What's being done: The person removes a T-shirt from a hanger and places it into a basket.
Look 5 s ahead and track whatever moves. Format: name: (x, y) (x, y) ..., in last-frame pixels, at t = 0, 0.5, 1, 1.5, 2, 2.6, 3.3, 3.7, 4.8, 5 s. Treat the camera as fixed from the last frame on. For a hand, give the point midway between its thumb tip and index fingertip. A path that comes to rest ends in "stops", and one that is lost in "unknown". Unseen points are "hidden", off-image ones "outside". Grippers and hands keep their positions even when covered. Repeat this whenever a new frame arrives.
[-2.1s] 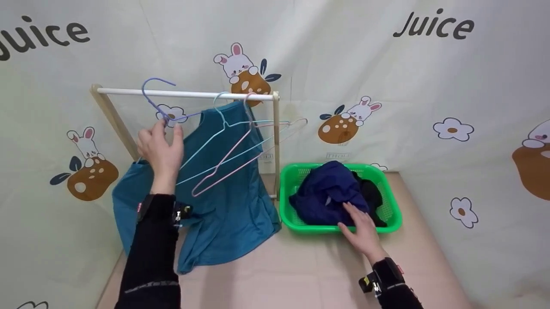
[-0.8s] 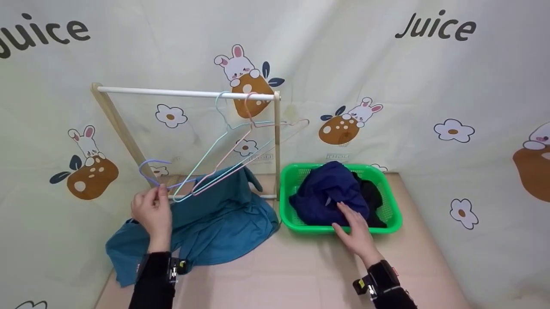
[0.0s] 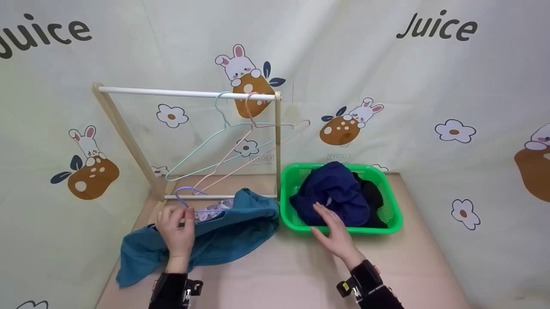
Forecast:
teal T-shirt: (206, 239) (218, 239) (234, 238) (236, 237) (240, 234) (243, 232) (246, 237) (243, 240) (253, 251) (254, 251)
blue-purple wire hanger: (192, 211) (221, 212) (237, 215) (238, 213) (222, 210) (213, 206) (229, 207) (235, 206) (245, 178) (241, 175)
left hand: (187, 217) (218, 212) (232, 210) (232, 211) (217, 208) (204, 207) (217, 207) (223, 203) (226, 171) (224, 166)
right hand: (309, 219) (290, 225) (289, 229) (302, 223) (323, 216) (330, 213) (317, 219) (325, 215) stops

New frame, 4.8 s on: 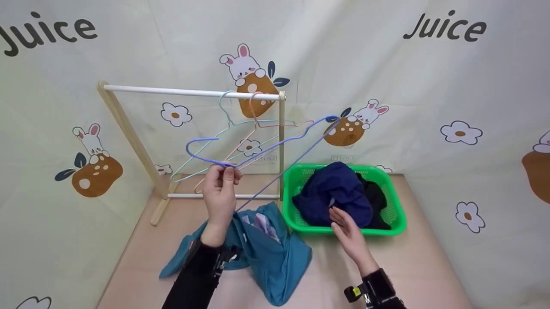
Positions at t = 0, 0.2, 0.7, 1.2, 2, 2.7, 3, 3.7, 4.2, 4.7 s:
teal T-shirt: (256, 251) (256, 251) (249, 249) (249, 249) (249, 249) (249, 249) (249, 249) (249, 249) (247, 250) (245, 250)
blue-purple wire hanger: (248, 178) (245, 175) (220, 164) (178, 156) (146, 162) (165, 151) (175, 143) (193, 142) (206, 141) (206, 141)
left hand: (230, 170) (228, 166) (204, 155) (160, 146) (122, 153) (149, 140) (166, 129) (180, 131) (180, 137) (178, 154)
right hand: (330, 218) (329, 219) (331, 218) (330, 217) (331, 219) (314, 226) (292, 244) (282, 257) (274, 269) (277, 267)

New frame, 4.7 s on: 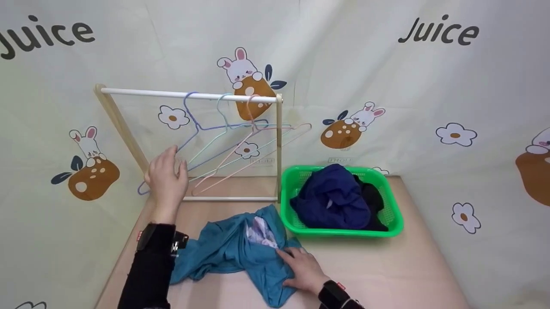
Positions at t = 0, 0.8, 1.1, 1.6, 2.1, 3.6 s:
teal T-shirt: (242, 252) (235, 250) (233, 250) (233, 247) (262, 227) (331, 196)
left hand: (176, 156) (172, 169) (167, 184) (174, 207) (201, 214) (242, 224)
right hand: (275, 269) (279, 263) (276, 252) (273, 230) (290, 191) (327, 199)

